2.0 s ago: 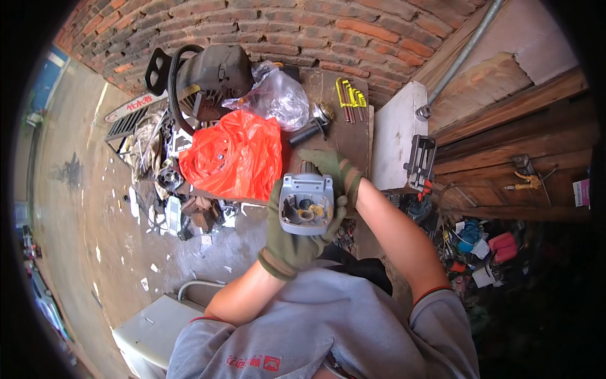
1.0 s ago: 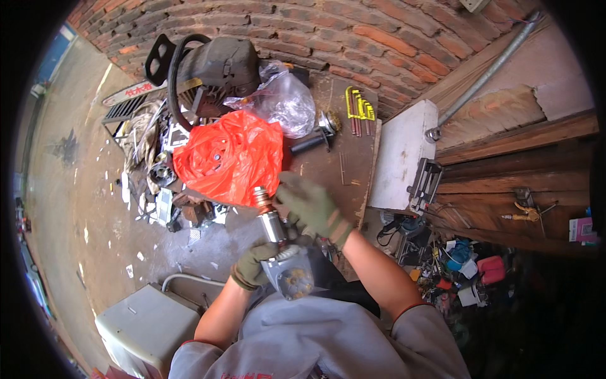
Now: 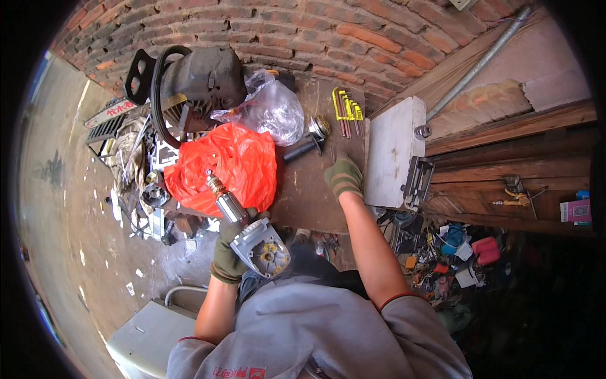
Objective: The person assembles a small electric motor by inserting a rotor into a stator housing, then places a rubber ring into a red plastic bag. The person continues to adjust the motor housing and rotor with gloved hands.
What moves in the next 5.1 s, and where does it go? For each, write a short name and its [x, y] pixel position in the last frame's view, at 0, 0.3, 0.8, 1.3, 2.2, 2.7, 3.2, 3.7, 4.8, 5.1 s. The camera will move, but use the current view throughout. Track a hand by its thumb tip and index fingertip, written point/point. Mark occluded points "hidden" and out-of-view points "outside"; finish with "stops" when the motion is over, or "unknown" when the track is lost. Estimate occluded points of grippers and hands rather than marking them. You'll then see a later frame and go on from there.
motor rotor with grey gear housing: [247, 235] [241, 232] [240, 228] [269, 232] [306, 244] [307, 246] [294, 245] [279, 251] [272, 243] [271, 247]
thin copper-colored hex key: [334, 157] hidden hidden hidden [353, 245] [348, 228] hidden hidden [326, 243] [334, 250]
left hand: [233, 223]/[250, 214] [226, 221]/[244, 211] [220, 217]/[244, 207] [243, 219]/[275, 205] [290, 230]/[311, 215] [292, 234]/[315, 218] [267, 234]/[296, 222] [251, 248]/[281, 220] [241, 239]/[270, 219] [243, 244]/[270, 222]
right hand: [333, 166]/[339, 160] [340, 163]/[342, 156] [318, 157]/[324, 154] [339, 191]/[333, 185] [341, 249]/[335, 238] [335, 245]/[340, 232] [378, 219]/[365, 207] [372, 238]/[365, 221] [350, 275]/[351, 263] [356, 280]/[356, 270]

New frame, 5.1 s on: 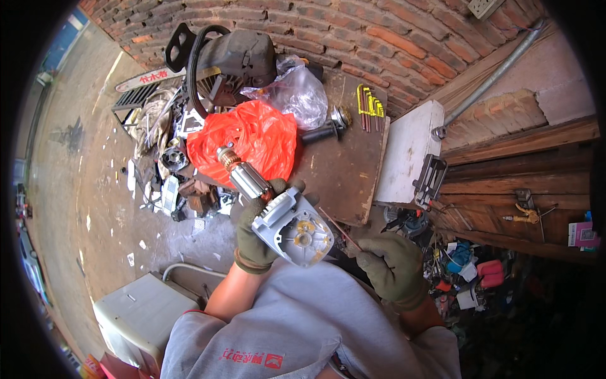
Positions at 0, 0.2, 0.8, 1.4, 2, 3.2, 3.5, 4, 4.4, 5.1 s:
motor rotor with grey gear housing: [278, 209] [278, 211] [283, 215] [289, 225] [292, 220] [282, 209] [280, 190] [276, 194] [275, 185] [282, 182]
thin copper-colored hex key: [340, 228] [330, 240] [324, 237] [343, 240] [359, 241] [362, 229] [362, 226] hidden hidden [368, 237]
left hand: [251, 201]/[282, 186] [254, 202]/[284, 187] [258, 201]/[292, 190] [273, 230]/[290, 200] [293, 249]/[305, 205] [287, 240]/[302, 202] [290, 231]/[311, 189] [289, 243]/[317, 205] [288, 234]/[319, 197] [293, 232]/[323, 194]
right hand: [358, 256]/[359, 245] [346, 267]/[351, 249] [341, 268]/[347, 248] [359, 254]/[361, 235] [390, 253]/[373, 243] [374, 240]/[369, 221] [382, 246]/[368, 224] [369, 239]/[357, 217] [369, 247]/[352, 225] [388, 241]/[373, 231]

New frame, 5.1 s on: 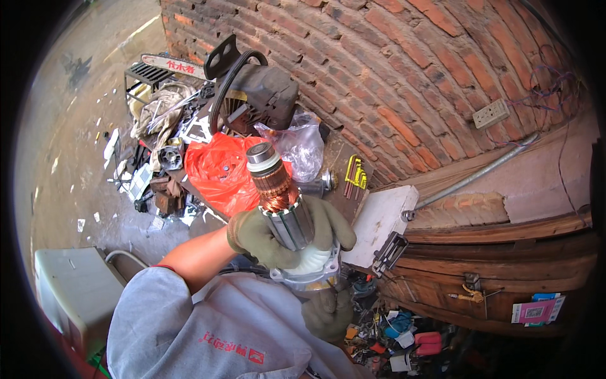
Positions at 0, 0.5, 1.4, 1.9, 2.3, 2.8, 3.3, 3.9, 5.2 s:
motor rotor with grey gear housing: [293, 230] [291, 230] [290, 224] [285, 225] [278, 225] [277, 227] [273, 230] [267, 231] [274, 228]
thin copper-colored hex key: [332, 287] [327, 272] [319, 262] [322, 266] [318, 264] [331, 275] [334, 274] [330, 285] [326, 275]
left hand: [291, 270]/[322, 248] [285, 252]/[310, 234] [278, 227]/[295, 213] [271, 230]/[294, 211] [265, 235]/[291, 215] [273, 251]/[294, 229] [277, 258]/[296, 234] [274, 256]/[286, 239] [273, 248]/[291, 228]
right hand: [348, 294]/[338, 283] [346, 300]/[339, 279] [336, 302]/[336, 289] [348, 279]/[339, 276] [342, 284]/[344, 265] [351, 292]/[342, 274] [354, 278]/[345, 264] [337, 284]/[335, 270] [345, 274]/[328, 259]

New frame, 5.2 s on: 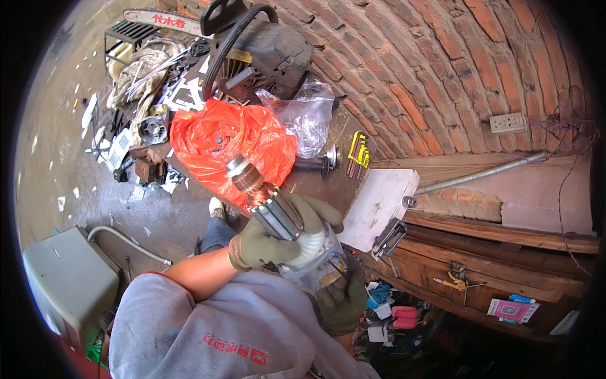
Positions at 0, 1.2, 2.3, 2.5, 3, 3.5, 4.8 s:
motor rotor with grey gear housing: [294, 232] [278, 234] [270, 233] [267, 230] [250, 227] [250, 188] [223, 166]
thin copper-colored hex key: [337, 270] [307, 257] [299, 255] [298, 250] [285, 245] [287, 228] [284, 188]
black side handle: [312, 165] [312, 165] [312, 165] [312, 165] [312, 165] [312, 165] [307, 189]
left hand: [295, 257]/[312, 231] [259, 223]/[283, 211] [253, 225]/[278, 211] [251, 221]/[276, 208] [237, 215]/[261, 205] [240, 172]/[262, 172] [219, 152]/[235, 153]
right hand: [358, 271]/[339, 253] [320, 271]/[315, 263] [314, 272]/[317, 257] [320, 267]/[315, 259] [307, 256]/[291, 276] [295, 238]/[279, 247] [287, 200]/[289, 194]

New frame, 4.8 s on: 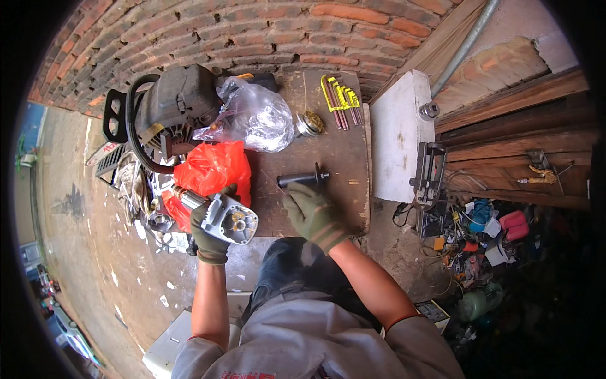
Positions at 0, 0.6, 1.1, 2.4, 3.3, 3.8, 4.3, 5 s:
motor rotor with grey gear housing: [216, 212] [248, 215] [265, 214] [275, 200] [270, 205] [271, 209] [273, 216] [281, 231]
thin copper-colored hex key: [282, 190] hidden hidden hidden hidden [314, 154] stops
black side handle: [302, 178] [270, 147] stops
left hand: [202, 206]/[219, 194] [236, 209]/[252, 199] [253, 205]/[269, 198] [266, 194]/[276, 186] [265, 198]/[272, 194] [264, 203]/[274, 196] [267, 210]/[278, 201] [258, 221]/[287, 207]
right hand: [289, 201]/[290, 194] [335, 147]/[338, 151] [328, 152]/[329, 156] [326, 146]/[330, 150] [326, 143]/[329, 149] [312, 132]/[319, 121] [299, 129]/[302, 125] [320, 132]/[321, 130]

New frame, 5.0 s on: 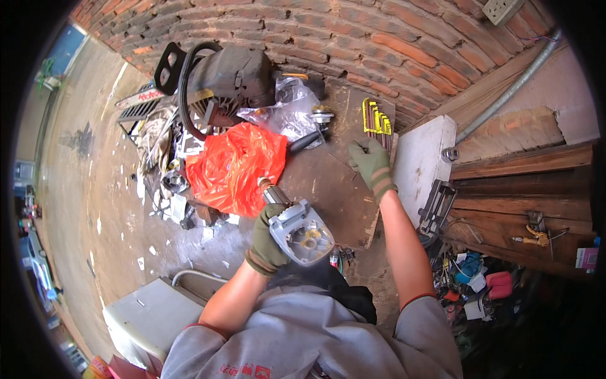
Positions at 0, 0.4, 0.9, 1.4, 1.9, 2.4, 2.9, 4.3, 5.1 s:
motor rotor with grey gear housing: [294, 223] [317, 251] [347, 283] [338, 289] [328, 286] [326, 284] [318, 270] [300, 259] [294, 259]
thin copper-colored hex key: [336, 159] [336, 159] [336, 159] [336, 159] [336, 159] [336, 159] [336, 159] [304, 298] [290, 302]
left hand: [275, 207]/[305, 203] [295, 229]/[328, 233] [336, 259]/[363, 259] [324, 255]/[361, 266] [326, 257]/[352, 263] [321, 252]/[350, 256] [307, 251]/[326, 255] [281, 244]/[308, 240] [277, 246]/[303, 241]
right hand: [352, 146]/[352, 145] [372, 210]/[362, 199] [364, 271]/[353, 267] [347, 280]/[332, 276] [333, 280]/[328, 264] [327, 279]/[326, 264] [358, 172]/[366, 163] [344, 311]/[346, 306] [332, 313]/[328, 300]

